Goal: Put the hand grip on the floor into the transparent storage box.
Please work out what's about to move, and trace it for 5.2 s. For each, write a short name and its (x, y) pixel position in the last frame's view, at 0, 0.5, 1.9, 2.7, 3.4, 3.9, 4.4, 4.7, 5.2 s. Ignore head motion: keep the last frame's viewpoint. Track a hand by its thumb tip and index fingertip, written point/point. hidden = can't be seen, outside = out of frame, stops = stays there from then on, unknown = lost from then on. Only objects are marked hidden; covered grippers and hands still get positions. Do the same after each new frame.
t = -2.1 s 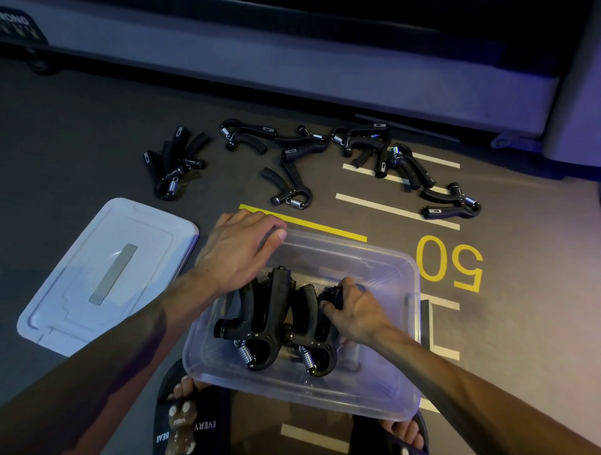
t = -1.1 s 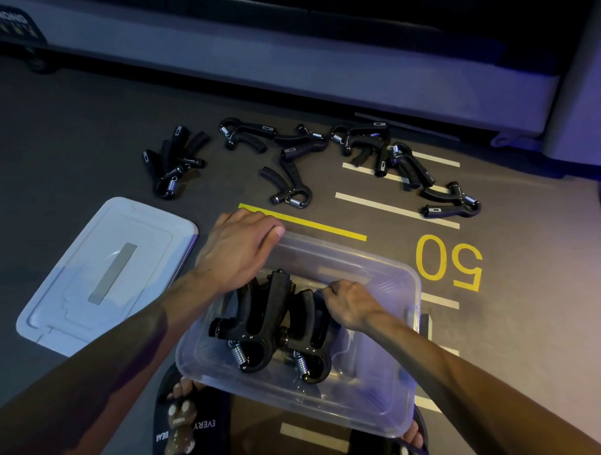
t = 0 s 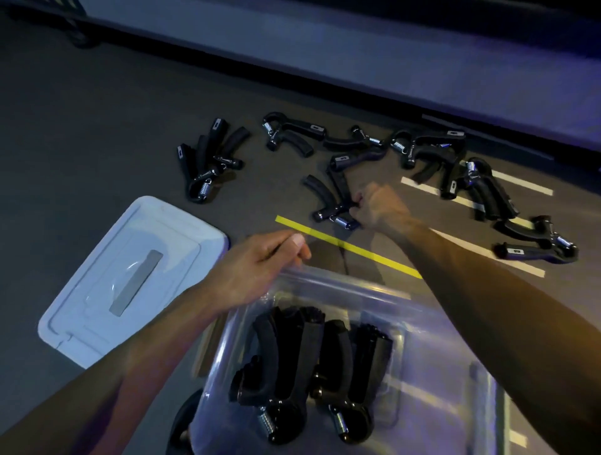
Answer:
transparent storage box: (347, 375) (347, 375) (340, 376) (339, 372) (338, 372) (337, 372) (337, 372) stops
black hand grip: (333, 201) (339, 206) (354, 381) (351, 373) (348, 370) (347, 367) (346, 363) stops
left hand: (298, 236)/(306, 258) (295, 231)/(301, 240) (318, 291)/(327, 276) (315, 289)/(323, 276) (315, 288)/(323, 275) (316, 287)/(323, 274) (316, 285)/(325, 271) (290, 273)/(301, 258) (287, 272)/(300, 258)
right hand: (351, 212)/(357, 210) (355, 222)/(363, 224) (387, 368)/(388, 369) (387, 368)/(394, 377) (380, 367)/(393, 367) (358, 369)/(359, 365) (356, 375)/(358, 369) stops

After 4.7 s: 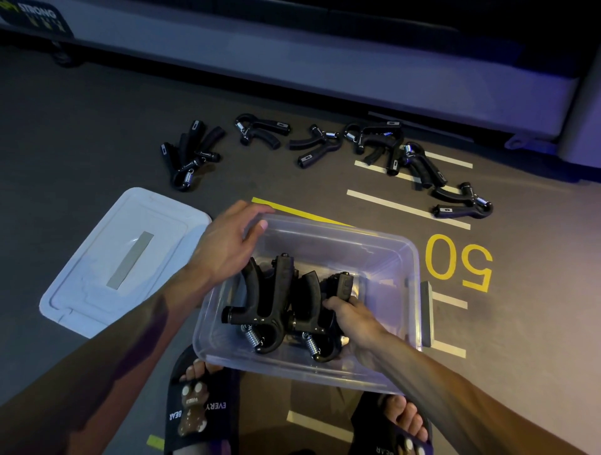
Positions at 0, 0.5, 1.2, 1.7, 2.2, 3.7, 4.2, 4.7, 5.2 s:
black hand grip: (179, 167) (179, 167) (179, 167) (179, 167) (183, 162) (328, 254) (327, 314) (321, 312) (321, 312)
left hand: (264, 219)/(272, 210) (261, 219)/(271, 210) (262, 217)/(271, 211) (255, 197)/(261, 207) (197, 185)/(182, 159) (307, 294)/(314, 297) (251, 229)/(256, 218) (252, 234)/(260, 218) (253, 236)/(259, 219)
right hand: (321, 301)/(325, 303) (323, 303)/(325, 302) (343, 264)/(345, 263) (309, 171)/(299, 174) (280, 184)/(272, 185) (371, 218)/(371, 225) (352, 279)/(352, 282) (348, 280)/(351, 281) (332, 279)/(344, 264)

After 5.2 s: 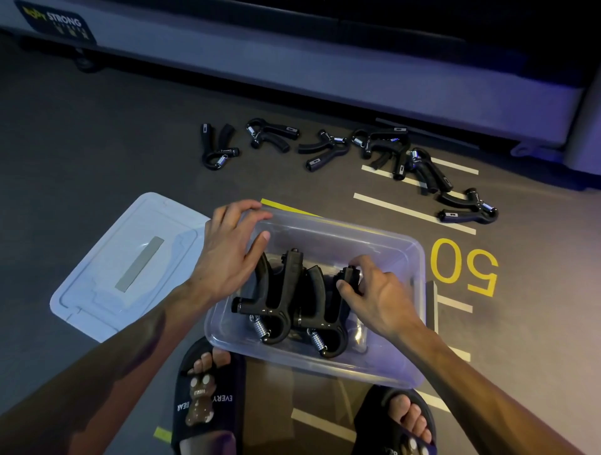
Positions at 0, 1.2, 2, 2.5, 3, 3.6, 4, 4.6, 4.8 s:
black hand grip: (218, 147) (218, 147) (213, 176) (256, 127) (344, 228) (331, 306) (333, 311) (334, 309) (331, 306)
left hand: (264, 233)/(270, 217) (227, 191)/(231, 193) (221, 201)/(224, 200) (240, 143)/(225, 136) (310, 272)/(301, 263) (267, 225)/(272, 201) stops
right hand: (339, 277)/(350, 264) (321, 187)/(313, 179) (315, 183)/(308, 176) (333, 189)/(323, 187) (383, 201)/(384, 215) (351, 271)/(352, 270) (348, 274)/(355, 270) (363, 275)/(366, 276) (360, 274)/(365, 273)

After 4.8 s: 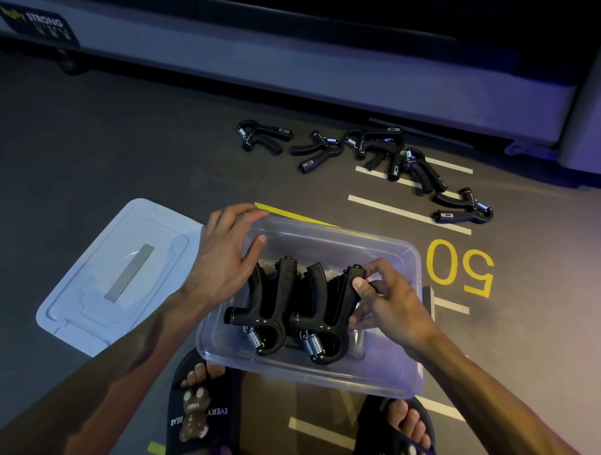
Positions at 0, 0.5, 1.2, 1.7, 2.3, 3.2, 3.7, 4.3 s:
black hand grip: (423, 171) (423, 171) (423, 171) (423, 171) (423, 171) (415, 173) (420, 142) (373, 243)
left hand: (260, 235)/(265, 212) (298, 245)/(304, 232) (327, 292)/(329, 272) (313, 287)/(326, 267) (322, 245)/(325, 239) (331, 192)/(334, 200) (335, 196)/(340, 194) (352, 226)/(355, 214)
right hand: (356, 282)/(360, 280) (350, 287)/(360, 283) (340, 291)/(344, 272) (338, 287)/(346, 264) (359, 231)/(357, 226) (409, 192)/(413, 187) (424, 166)/(416, 152) (376, 281)/(375, 238)

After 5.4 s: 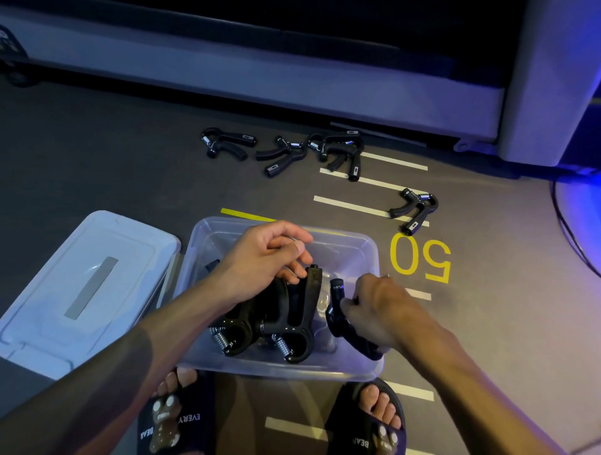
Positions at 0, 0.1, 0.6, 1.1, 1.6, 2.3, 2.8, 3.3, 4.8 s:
black hand grip: (349, 319) (342, 319) (332, 331) (320, 328) stops
black hand grip: (416, 210) (416, 210) (416, 210) (416, 210) (416, 210) (414, 207) (402, 208) (414, 203) (336, 329)
left hand: (297, 246)/(307, 244) (295, 246)/(305, 245) (288, 243)/(298, 240) (286, 243)/(297, 240) (286, 242)/(296, 241) (299, 217)/(302, 218) (300, 215)/(301, 217) (297, 246)/(298, 236) (290, 245)/(293, 239)
right hand: (348, 300)/(360, 308) (341, 311)/(347, 316) (333, 309)/(334, 292) (322, 313)/(326, 320) (325, 328)/(322, 305) (397, 232)/(403, 219) (391, 222)/(397, 220) (427, 190)/(437, 198) (343, 345)/(347, 338)

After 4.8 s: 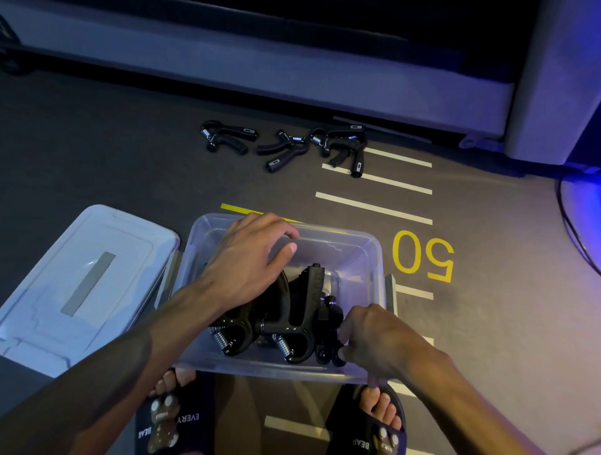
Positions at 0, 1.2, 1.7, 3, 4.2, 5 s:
black hand grip: (348, 154) (348, 154) (348, 154) (348, 154) (350, 176) (365, 307)
left hand: (293, 244)/(295, 238) (289, 244)/(293, 238) (289, 244)/(292, 238) (284, 230)/(290, 226) (301, 201)/(303, 203) (313, 258)/(319, 256)
right hand: (345, 347)/(348, 339) (343, 347)/(345, 333) (339, 354)/(332, 334) (356, 233)/(350, 227) (359, 161)/(365, 162) (360, 329)/(381, 315)

